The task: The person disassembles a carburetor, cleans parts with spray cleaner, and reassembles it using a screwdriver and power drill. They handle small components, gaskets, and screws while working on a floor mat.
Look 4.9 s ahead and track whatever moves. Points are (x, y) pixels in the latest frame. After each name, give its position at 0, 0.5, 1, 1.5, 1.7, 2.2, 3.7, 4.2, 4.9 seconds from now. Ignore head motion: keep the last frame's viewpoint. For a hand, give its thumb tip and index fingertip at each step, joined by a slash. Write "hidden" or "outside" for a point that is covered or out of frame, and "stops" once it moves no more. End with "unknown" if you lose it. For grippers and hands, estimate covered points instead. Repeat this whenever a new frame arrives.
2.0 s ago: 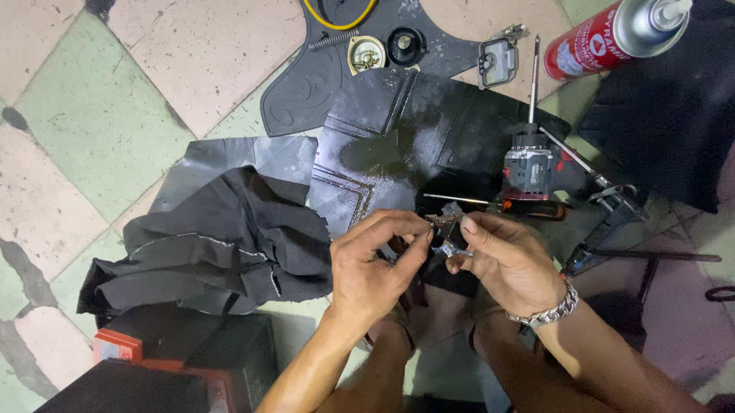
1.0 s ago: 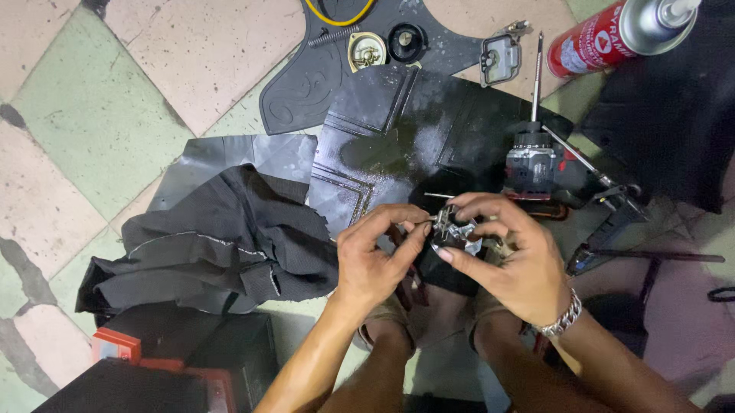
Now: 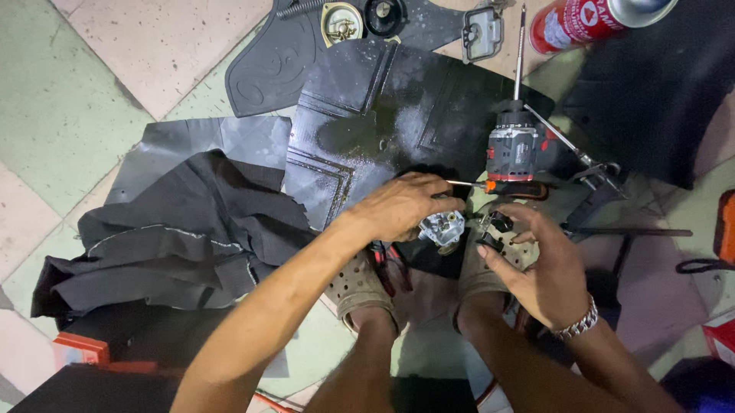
silver carburetor body: (442, 225) (449, 226) (462, 224) (459, 224) (460, 223) (463, 227) (468, 242) (479, 232) (476, 224)
black carburetor float: (494, 231) (498, 231) (480, 231) (475, 234) (475, 234) (471, 236) (473, 253) (483, 236) (477, 227)
left hand: (415, 229)/(464, 204) (446, 257)/(445, 197) (477, 257)/(448, 202) (476, 257)/(446, 203) (475, 256)/(447, 204) (472, 256)/(447, 205) (473, 280)/(451, 215) (386, 144)/(378, 131) (347, 24)/(348, 17)
right hand: (478, 254)/(500, 208) (487, 253)/(507, 211) (466, 259)/(498, 209) (468, 260)/(496, 212) (467, 261)/(495, 215) (454, 267)/(494, 210) (493, 238)/(483, 185) (504, 205)/(479, 179) (501, 190)/(471, 164)

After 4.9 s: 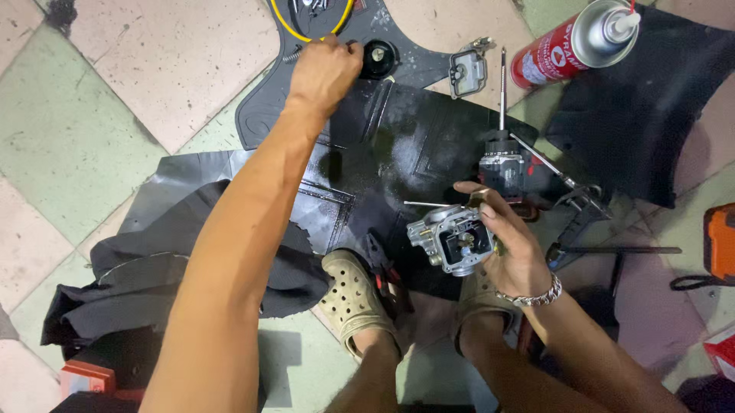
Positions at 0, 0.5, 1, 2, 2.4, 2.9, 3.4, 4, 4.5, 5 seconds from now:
silver carburetor body: (456, 240) (458, 243) (449, 245) (439, 257) (439, 257) (438, 256) (447, 263) (449, 272) (450, 275) (443, 275)
black carburetor float: (465, 244) (467, 247) (453, 246) (439, 249) (440, 249) (438, 250) (448, 264) (450, 273) (453, 277) (443, 282)
thin metal float pin: hidden hidden (420, 223) (418, 233) (418, 233) (415, 236) (425, 246) (431, 251) (433, 255) hidden
left hand: (343, 64)/(343, 58) (373, 149)/(373, 152) (410, 227)/(411, 216) (409, 232)/(411, 225) (410, 235)/(411, 229) (407, 235)/(407, 231) (418, 251)/(416, 243) (423, 256)/(422, 247) (424, 262)/(424, 252) (423, 265)/(417, 258)
right hand: (484, 209)/(457, 186) (486, 220)/(465, 196) (479, 255)/(457, 196) (464, 252)/(448, 257) (468, 253)/(447, 243) (464, 256)/(459, 225) (459, 251)/(457, 237) (457, 251)/(454, 245) (457, 255)/(452, 246) (450, 266)/(450, 244)

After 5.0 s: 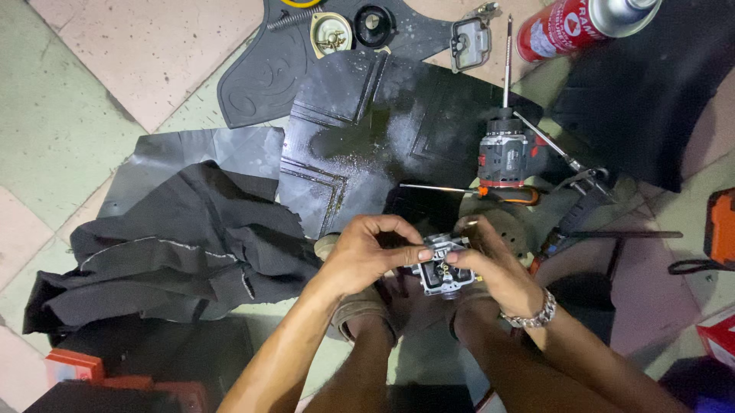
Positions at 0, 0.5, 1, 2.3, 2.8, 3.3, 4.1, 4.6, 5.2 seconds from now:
silver carburetor body: (446, 265) (445, 267) (443, 261) (453, 250) (451, 250) (446, 251) (479, 200) (474, 201) (471, 202)
black carburetor float: (446, 272) (445, 270) (443, 263) (452, 255) (450, 255) (443, 256) hidden hidden hidden
left hand: (425, 256)/(418, 248) (419, 258)/(418, 248) (423, 249)/(420, 241) (438, 272)/(431, 232) (439, 277)/(432, 232) (432, 276)/(427, 228) (448, 274)/(460, 229) (440, 273)/(457, 230) (438, 271)/(456, 230)
right hand: (453, 255)/(452, 231) (466, 241)/(457, 231) (464, 234)/(456, 231) (482, 225)/(470, 214) (482, 226)/(472, 215) (471, 225)/(471, 208) (494, 246)/(493, 233) (488, 245)/(483, 230) (482, 249)/(479, 230)

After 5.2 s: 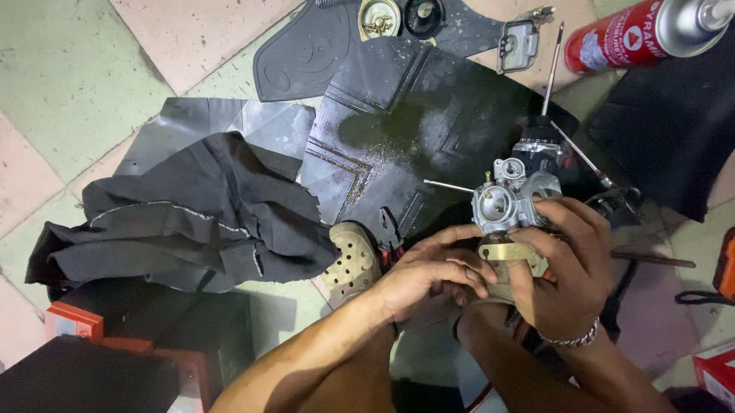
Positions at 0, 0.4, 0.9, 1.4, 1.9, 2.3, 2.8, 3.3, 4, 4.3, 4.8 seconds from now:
silver carburetor body: (511, 202) (521, 193) (491, 234) (484, 217) (531, 201) (507, 205) (507, 207) (512, 206) (522, 211) (523, 209) (530, 210)
black carburetor float: hidden hidden (496, 235) (483, 216) (532, 202) (511, 208) (506, 207) (511, 207) (522, 212) (521, 210) (529, 211)
gray metal float bowl: (518, 45) (518, 45) (518, 45) (518, 45) (518, 45) (518, 45) (518, 45) (519, 74) (535, 217) (529, 217) (484, 205)
left hand: (466, 269)/(485, 230) (453, 261)/(473, 234) (459, 240)/(458, 211) (426, 140)/(416, 128) (572, 203)/(582, 188) (570, 226)/(575, 206) (520, 105)/(516, 92) (517, 71)/(500, 65) (518, 223)/(516, 196) (513, 223)/(509, 204) (472, 211)/(471, 194)
right hand: (517, 251)/(519, 232) (529, 231)/(552, 213) (526, 224)/(496, 213) (523, 210)/(507, 205) (572, 195)/(556, 183) (543, 198)/(533, 190) (549, 205)/(534, 194) (550, 206)/(541, 194) (562, 206)/(550, 192) (561, 206)/(547, 192) (571, 202)/(550, 188)

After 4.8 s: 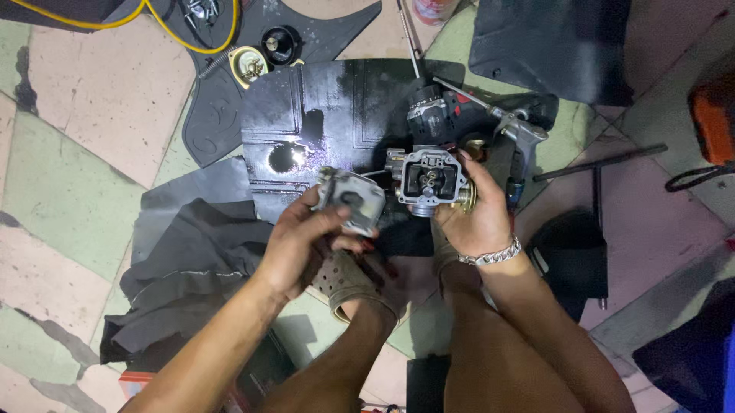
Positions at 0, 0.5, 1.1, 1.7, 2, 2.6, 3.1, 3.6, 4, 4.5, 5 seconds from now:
silver carburetor body: (431, 180) (435, 188) (437, 192) (433, 191) (431, 192) (406, 204) (403, 204) (401, 237) (376, 240) hidden hidden
black carburetor float: (431, 181) (439, 191) (439, 203) (435, 203) (434, 204) (406, 213) (404, 214) (397, 248) (375, 249) hidden hidden
gray metal float bowl: (353, 203) (350, 209) hidden hidden hidden hidden (348, 215) (347, 212) (324, 229) (311, 253) (310, 254)
left hand: (341, 213)/(351, 194) (345, 220)/(328, 201) (392, 210)/(396, 199) (389, 209)/(394, 200) (391, 206)/(393, 197) (353, 178)/(350, 179) (319, 171)/(311, 172) (352, 237)/(322, 191) (336, 250)/(300, 208) (314, 283)/(274, 224) (311, 287)/(272, 226)
right hand: (469, 156)/(440, 152) (480, 168)/(438, 151) (486, 182)/(458, 146) (479, 178)/(450, 147) (477, 180)/(446, 149) (442, 184)/(421, 162) (441, 187)/(423, 161) (388, 234)/(411, 221) (376, 217)/(382, 193) (341, 236)/(338, 227) (342, 238)/(341, 231)

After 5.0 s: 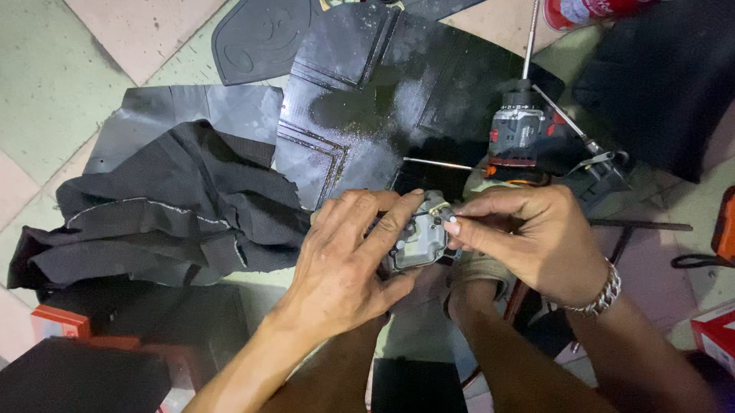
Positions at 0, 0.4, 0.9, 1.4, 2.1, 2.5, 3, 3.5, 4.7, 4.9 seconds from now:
gray metal float bowl: (419, 236) (420, 237) (421, 237) (420, 238) (421, 238) (420, 237) (420, 237) (419, 238) (411, 219) (414, 220)
left hand: (413, 276)/(418, 193) (412, 276)/(419, 193) (417, 277)/(419, 190) (414, 280)/(420, 193) (411, 280)/(416, 191) (411, 279)/(416, 192) (410, 280)/(414, 191) (410, 281)/(412, 191) (416, 255)/(391, 178) (420, 256)/(395, 179)
right hand: (458, 229)/(451, 220) (460, 229)/(452, 222) (456, 226)/(452, 221) (453, 226)/(455, 217) (452, 222)/(449, 218) (453, 226)/(453, 219) (453, 225)/(450, 219) (450, 223)/(453, 210) (463, 228)/(459, 253) (461, 229)/(447, 198)

